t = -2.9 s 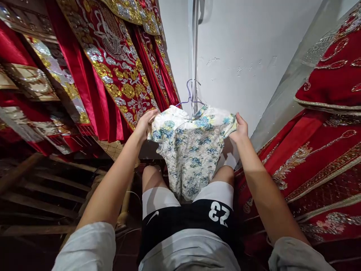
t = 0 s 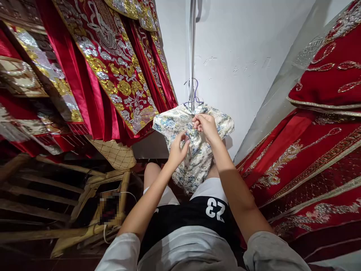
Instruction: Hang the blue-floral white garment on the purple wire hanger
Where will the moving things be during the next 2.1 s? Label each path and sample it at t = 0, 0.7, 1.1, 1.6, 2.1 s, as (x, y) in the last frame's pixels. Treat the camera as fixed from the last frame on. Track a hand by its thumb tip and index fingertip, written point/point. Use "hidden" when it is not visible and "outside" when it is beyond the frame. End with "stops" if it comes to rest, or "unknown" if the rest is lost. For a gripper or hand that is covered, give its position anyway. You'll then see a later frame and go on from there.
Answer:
white blue-floral garment: (193, 143) (185, 140) (191, 163) (194, 171) (183, 158)
purple wire hanger: (192, 102) (187, 110) stops
left hand: (189, 141)/(189, 134) (144, 123)/(151, 128) (173, 145)/(173, 148) (191, 148)/(197, 149) (172, 149)/(165, 154)
right hand: (193, 114)/(194, 120) (187, 151)/(186, 156) (190, 156)/(193, 164) (195, 155)/(194, 148) (196, 126)/(197, 129)

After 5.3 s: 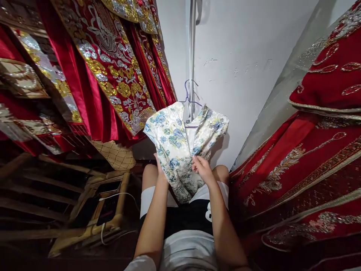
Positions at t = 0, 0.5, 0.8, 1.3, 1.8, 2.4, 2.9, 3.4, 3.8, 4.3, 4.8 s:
white blue-floral garment: (183, 147) (181, 142) (185, 141) (188, 147) (186, 145) (185, 142) (190, 147) (194, 159) (192, 176) (182, 161) (181, 153)
purple wire hanger: (190, 109) (190, 109) (190, 109) (190, 109) (190, 109) (181, 112) (187, 113) stops
right hand: (192, 155)/(193, 163) (189, 158)/(188, 164) (192, 134)/(191, 139) (189, 109)/(190, 115) (186, 116)/(189, 125) (188, 146)/(187, 153) (194, 158)/(195, 165) (193, 154)/(187, 157) (198, 162)/(200, 158) (196, 129)/(193, 125) (199, 128)/(197, 131)

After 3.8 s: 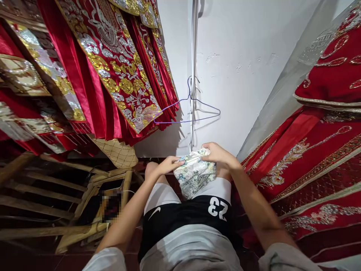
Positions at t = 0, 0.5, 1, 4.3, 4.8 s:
white blue-floral garment: (195, 173) (184, 158) (183, 151) (186, 135) (189, 148)
purple wire hanger: (189, 110) (189, 110) (189, 110) (204, 94) (193, 111)
left hand: (185, 163)/(178, 169) (163, 152)/(159, 151) (165, 124)/(162, 126) unknown
right hand: (200, 159)/(203, 155) (197, 127)/(194, 122) (201, 125)/(199, 128) (222, 114)/(228, 110) (213, 136)/(219, 124)

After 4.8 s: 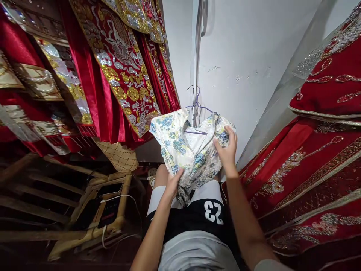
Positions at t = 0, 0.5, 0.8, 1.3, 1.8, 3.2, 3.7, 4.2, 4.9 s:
white blue-floral garment: (191, 153) (191, 149) (189, 151) (194, 145) (194, 148) (192, 144) (195, 161) (197, 177) (184, 164)
left hand: (183, 167)/(177, 161) (189, 172)/(184, 164) (183, 173)/(173, 165) (197, 172)/(197, 174) (196, 173)/(196, 176) unknown
right hand: (214, 142)/(220, 131) (199, 158)/(201, 157) (198, 164)/(201, 164) (197, 164)/(202, 165) (196, 161)/(198, 168) (192, 143)/(193, 148) (199, 163)/(201, 170) (194, 152)/(191, 153) (198, 133)/(193, 128)

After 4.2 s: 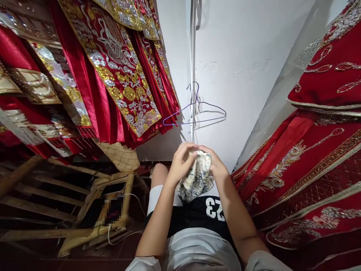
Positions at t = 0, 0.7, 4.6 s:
white blue-floral garment: (196, 175) (184, 162) (186, 149)
left hand: (196, 153)/(197, 147) (175, 154)/(163, 162) unknown
right hand: (192, 150)/(189, 151) (197, 130)/(192, 126) (193, 157)/(194, 165)

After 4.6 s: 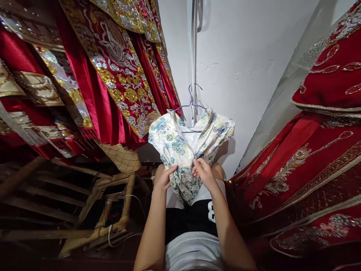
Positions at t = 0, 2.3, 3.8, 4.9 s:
white blue-floral garment: (187, 151) (199, 147) (193, 165) (194, 160)
right hand: (194, 159)/(195, 166) (196, 156)/(196, 163) (196, 140)/(193, 138) (211, 134)/(210, 135)

